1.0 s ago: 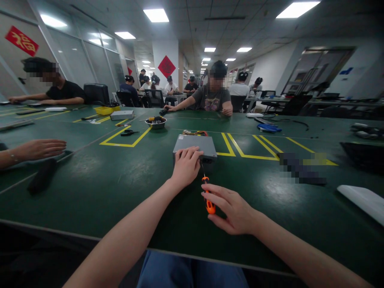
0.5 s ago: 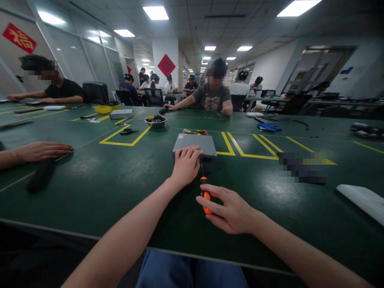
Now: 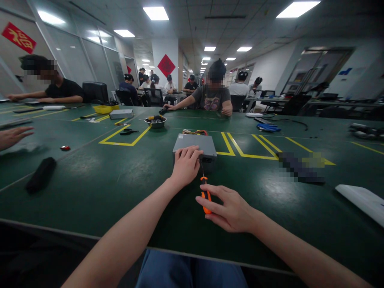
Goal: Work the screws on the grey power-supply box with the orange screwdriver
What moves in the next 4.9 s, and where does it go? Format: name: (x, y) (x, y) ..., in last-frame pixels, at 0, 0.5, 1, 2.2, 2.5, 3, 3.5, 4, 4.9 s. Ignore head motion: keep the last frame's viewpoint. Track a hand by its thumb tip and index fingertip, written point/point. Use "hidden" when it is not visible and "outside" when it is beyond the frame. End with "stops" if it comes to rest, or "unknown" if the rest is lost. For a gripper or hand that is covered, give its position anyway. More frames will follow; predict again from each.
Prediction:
orange and black screwdriver: (205, 193) (207, 192) (208, 192) (207, 192) (209, 191) (209, 192) (210, 192) (214, 193) (227, 189)
right hand: (208, 215)/(200, 201) (209, 214)/(201, 201) (209, 213)/(205, 199) (209, 213)/(200, 198) (209, 216)/(206, 197) (211, 215)/(205, 196) (208, 214)/(206, 196) (211, 212)/(206, 193) (226, 205)/(219, 191)

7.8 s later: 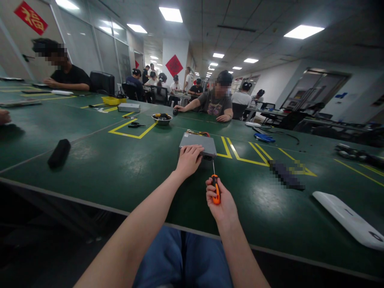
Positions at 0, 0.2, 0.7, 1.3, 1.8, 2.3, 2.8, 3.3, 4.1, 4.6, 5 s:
orange and black screwdriver: (215, 186) (211, 189) (205, 185) (205, 184) (207, 180) (209, 175) (211, 178) (207, 180) (207, 182) (211, 181) (212, 181)
left hand: (201, 156)/(205, 150) (200, 156)/(205, 150) (200, 156)/(205, 150) (200, 156)/(205, 150) (203, 161)/(205, 160) (204, 160)/(204, 160) (202, 157)/(208, 149) stops
right hand: (215, 180)/(212, 178) (211, 180)/(207, 179) (202, 176)/(201, 178) (202, 175)/(201, 177) (205, 172)/(199, 168) (212, 197)/(201, 187) (212, 194)/(204, 189) (207, 199)/(201, 186) (204, 199)/(204, 186) (208, 196)/(206, 181) (208, 193)/(207, 179)

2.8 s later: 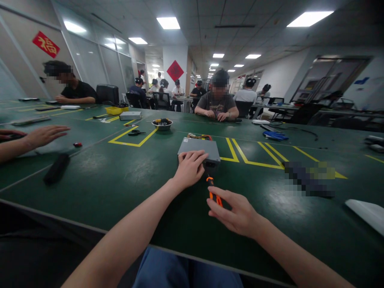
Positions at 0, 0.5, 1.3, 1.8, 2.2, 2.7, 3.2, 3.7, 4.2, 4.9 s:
orange and black screwdriver: (213, 191) (208, 194) (208, 197) (212, 196) (214, 195) (214, 195) (210, 196) (213, 196) (228, 198) (232, 195)
right hand: (214, 212)/(205, 206) (208, 218)/(200, 203) (205, 218)/(205, 202) (209, 215)/(206, 196) (210, 210)/(208, 193) (210, 208)/(208, 194) (211, 206)/(205, 195) (210, 208)/(207, 194) (224, 207)/(220, 202) (228, 201)/(225, 197)

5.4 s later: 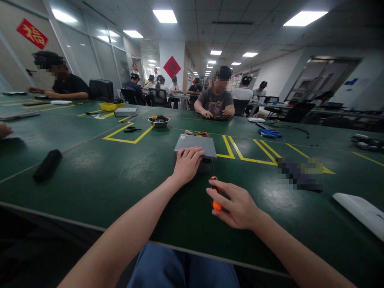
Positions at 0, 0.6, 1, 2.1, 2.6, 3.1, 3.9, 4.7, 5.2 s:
orange and black screwdriver: (215, 191) (217, 195) (219, 192) (222, 192) (221, 193) (222, 194) (222, 194) (225, 191) (225, 182)
right hand: (215, 210)/(209, 193) (219, 216)/(212, 199) (220, 214)/(212, 194) (223, 213)/(216, 193) (221, 215)/(214, 196) (221, 215)/(217, 196) (222, 214)/(214, 196) (227, 213)/(217, 195) (231, 193)/(221, 190)

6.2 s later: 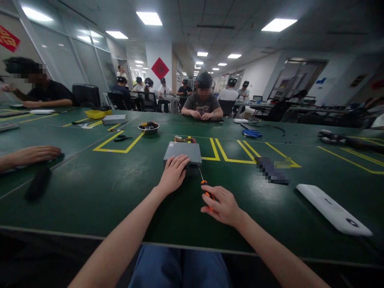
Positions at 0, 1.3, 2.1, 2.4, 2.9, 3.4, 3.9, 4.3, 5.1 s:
orange and black screwdriver: (207, 193) (205, 194) (206, 195) (196, 198) (198, 196) (195, 193) (188, 194) (189, 195) (186, 197)
left hand: (184, 170)/(191, 160) (182, 173)/(189, 161) (183, 173)/(190, 161) (183, 173)/(190, 161) (183, 173)/(189, 161) (188, 174)/(192, 164) (191, 173)/(194, 167) (184, 171)/(188, 160) (185, 167)/(188, 160)
right hand: (204, 209)/(203, 199) (200, 192)/(199, 190) (201, 196)/(204, 196) (194, 202)/(193, 199) (193, 199)/(193, 196) (188, 193)/(191, 193) (187, 206)/(184, 194) (186, 209)/(183, 195) (179, 214)/(184, 199)

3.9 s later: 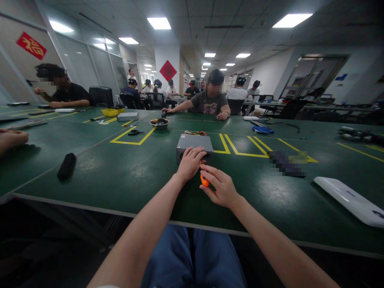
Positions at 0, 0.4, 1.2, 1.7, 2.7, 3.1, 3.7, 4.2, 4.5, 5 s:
orange and black screwdriver: (203, 175) (204, 176) (201, 180) (204, 178) (201, 180) (198, 179) (204, 174) (210, 173) (208, 176) (220, 175)
left hand: (203, 161)/(207, 155) (196, 159)/(201, 148) (197, 154)/(200, 149) stops
right hand: (202, 186)/(199, 175) (201, 189)/(198, 176) (194, 194)/(199, 181) (199, 192)/(197, 179) (195, 196)/(197, 180) (194, 197)/(194, 182) (198, 186)/(197, 175) (206, 182)/(208, 175) (203, 182)/(203, 174) (216, 179)/(214, 173)

